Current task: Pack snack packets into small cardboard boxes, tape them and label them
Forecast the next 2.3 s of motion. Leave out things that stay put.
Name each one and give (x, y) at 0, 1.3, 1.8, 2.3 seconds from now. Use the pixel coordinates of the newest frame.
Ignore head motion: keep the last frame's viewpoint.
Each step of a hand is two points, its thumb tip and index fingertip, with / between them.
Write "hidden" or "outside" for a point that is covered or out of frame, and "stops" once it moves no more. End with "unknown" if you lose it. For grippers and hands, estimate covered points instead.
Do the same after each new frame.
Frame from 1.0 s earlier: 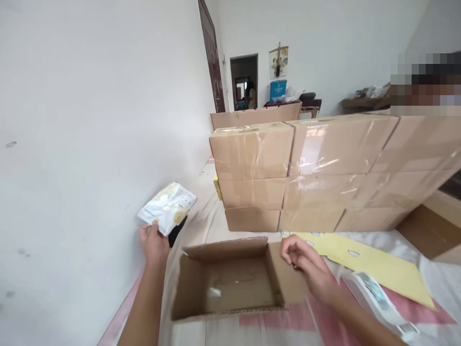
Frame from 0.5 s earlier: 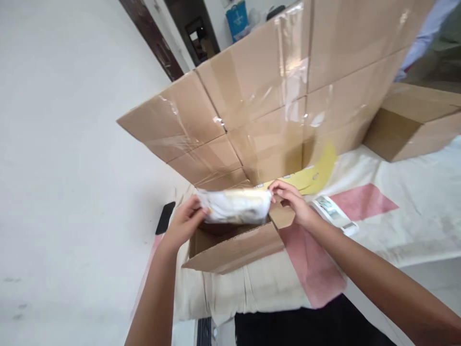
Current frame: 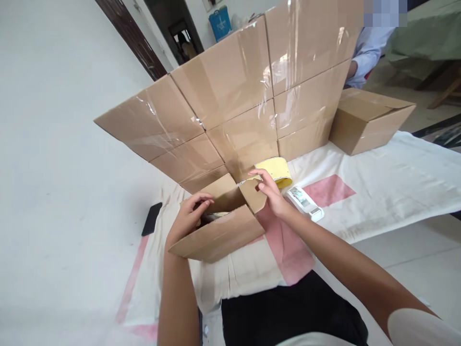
small cardboard box: (220, 224) (225, 218) (215, 221) (217, 206)
left hand: (210, 202)/(213, 201) (202, 232)/(210, 221) (250, 226)/(244, 203) (335, 332)/(329, 315)
right hand: (257, 184)/(250, 175) (249, 195)/(245, 180) (243, 200)/(233, 199) (245, 195)/(236, 196)

